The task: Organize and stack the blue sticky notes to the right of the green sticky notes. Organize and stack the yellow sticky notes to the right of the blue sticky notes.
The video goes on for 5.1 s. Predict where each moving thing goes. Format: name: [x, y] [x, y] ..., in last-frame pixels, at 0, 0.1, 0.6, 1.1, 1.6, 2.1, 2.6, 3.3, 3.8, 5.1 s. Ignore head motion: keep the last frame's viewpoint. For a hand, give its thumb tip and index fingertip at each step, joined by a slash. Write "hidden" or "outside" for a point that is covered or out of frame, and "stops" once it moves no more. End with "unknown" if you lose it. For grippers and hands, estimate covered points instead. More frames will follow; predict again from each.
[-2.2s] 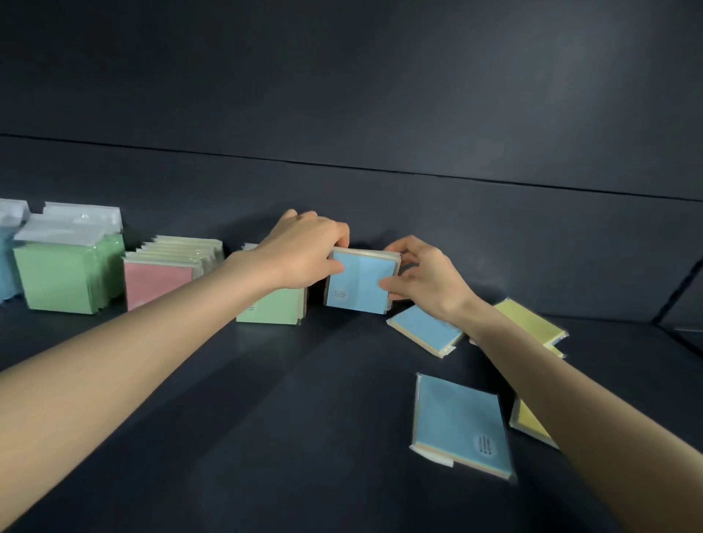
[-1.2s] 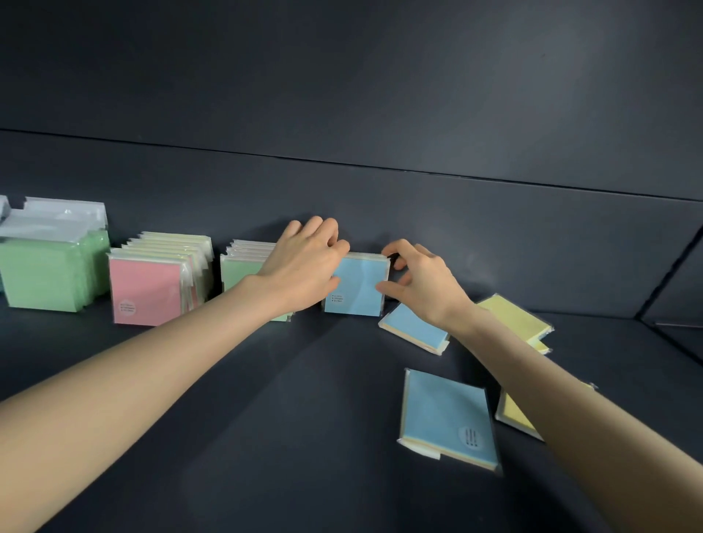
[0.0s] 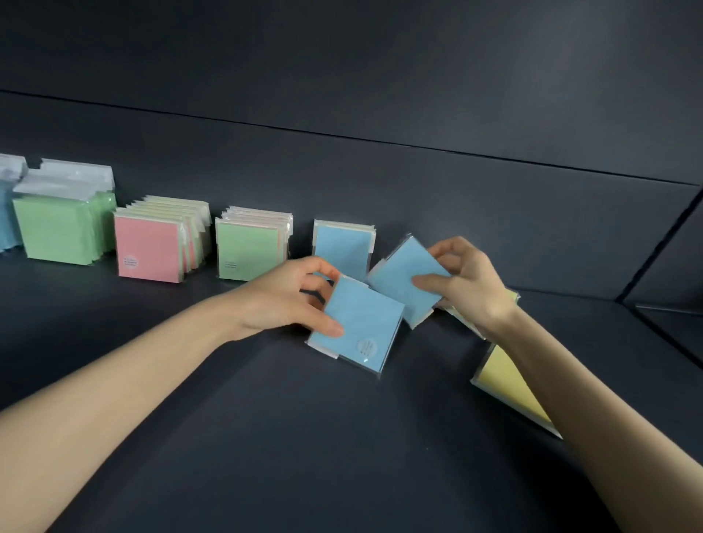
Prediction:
blue sticky note pack: [358, 324] [352, 317] [340, 290] [352, 250] hidden hidden hidden hidden hidden hidden
blue sticky note pack: [409, 279] [418, 263] [377, 285] [352, 277] [338, 261] [335, 259] [335, 259] [331, 257] [353, 264] [353, 264]
small stack of yellow sticky note packs: [472, 316] [472, 316] [472, 316] [472, 316] [472, 316] [472, 316] [472, 316] [472, 316] [472, 316] [488, 302]
left hand: [337, 337]/[348, 287] [332, 327]/[342, 292] [350, 280]/[348, 259] [339, 265]/[356, 237] [334, 241]/[347, 220] [324, 243]/[345, 214] [325, 242]/[345, 217] [323, 242]/[341, 220] [392, 244]/[405, 223] [455, 293]/[438, 284]
right hand: [411, 276]/[425, 257] [423, 262]/[439, 236] [379, 286]/[399, 277] [362, 288]/[378, 279] [357, 276]/[369, 250] [355, 273]/[366, 214] [357, 273]/[362, 221] [358, 271]/[364, 219] [435, 251]/[447, 228] [485, 318]/[486, 285]

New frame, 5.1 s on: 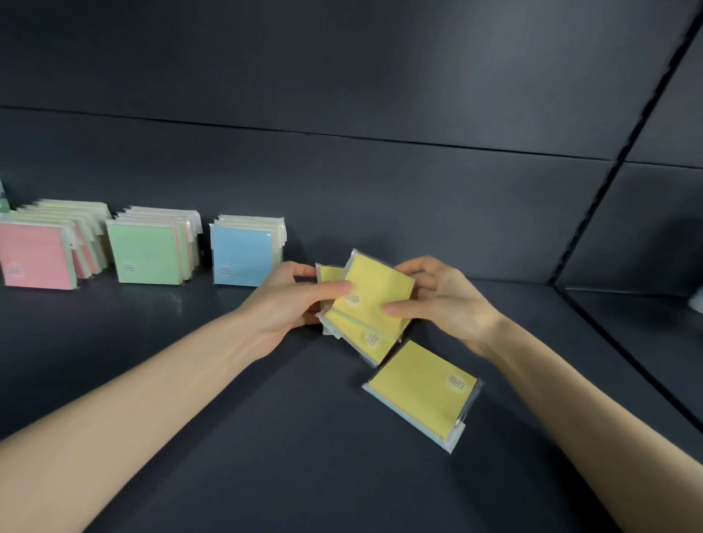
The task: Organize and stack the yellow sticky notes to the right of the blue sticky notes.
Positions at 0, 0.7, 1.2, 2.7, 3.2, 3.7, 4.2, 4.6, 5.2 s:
small stack of yellow sticky note packs: [371, 293] [366, 288] [350, 253] [334, 251] [324, 240] stops
yellow sticky note pack: [371, 343] [371, 343] [371, 343] [371, 343] [374, 328] [398, 297] [368, 305] [339, 324] [319, 270]
yellow sticky note pack: [424, 391] [424, 391] [424, 391] [424, 391] [424, 394] [390, 373] [311, 302] [313, 310] hidden
left hand: [351, 286]/[338, 277] [326, 241]/[344, 256] [338, 244]/[350, 216] [349, 253]/[350, 245] [403, 366]/[360, 353] [369, 370]/[360, 338] [313, 266]/[318, 258] [345, 313]/[354, 273] [317, 253]/[333, 225]
right hand: [384, 310]/[390, 275] [386, 290]/[391, 267] [361, 251]/[372, 234] [378, 300]/[397, 276] [378, 324]/[401, 315] [405, 296]/[413, 272] [385, 301]/[389, 277] [352, 312]/[359, 281] [343, 280]/[358, 257]

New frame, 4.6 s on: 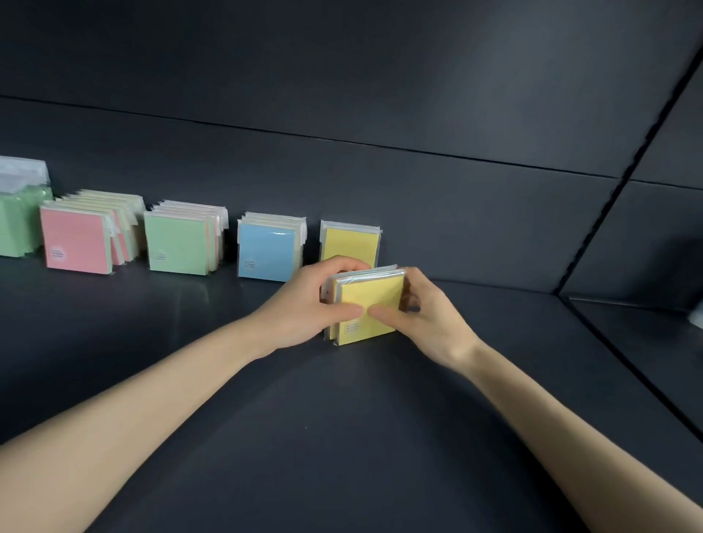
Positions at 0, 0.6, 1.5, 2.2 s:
yellow sticky note pack: [370, 307] [351, 269] [346, 260] [346, 261]
left hand: [364, 306]/[374, 270] [338, 251]/[353, 226] [335, 246]/[344, 223] [331, 236]/[340, 224]
right hand: [370, 306]/[377, 278] [359, 278]/[375, 257] [358, 275]/[372, 248] [366, 274]/[378, 247]

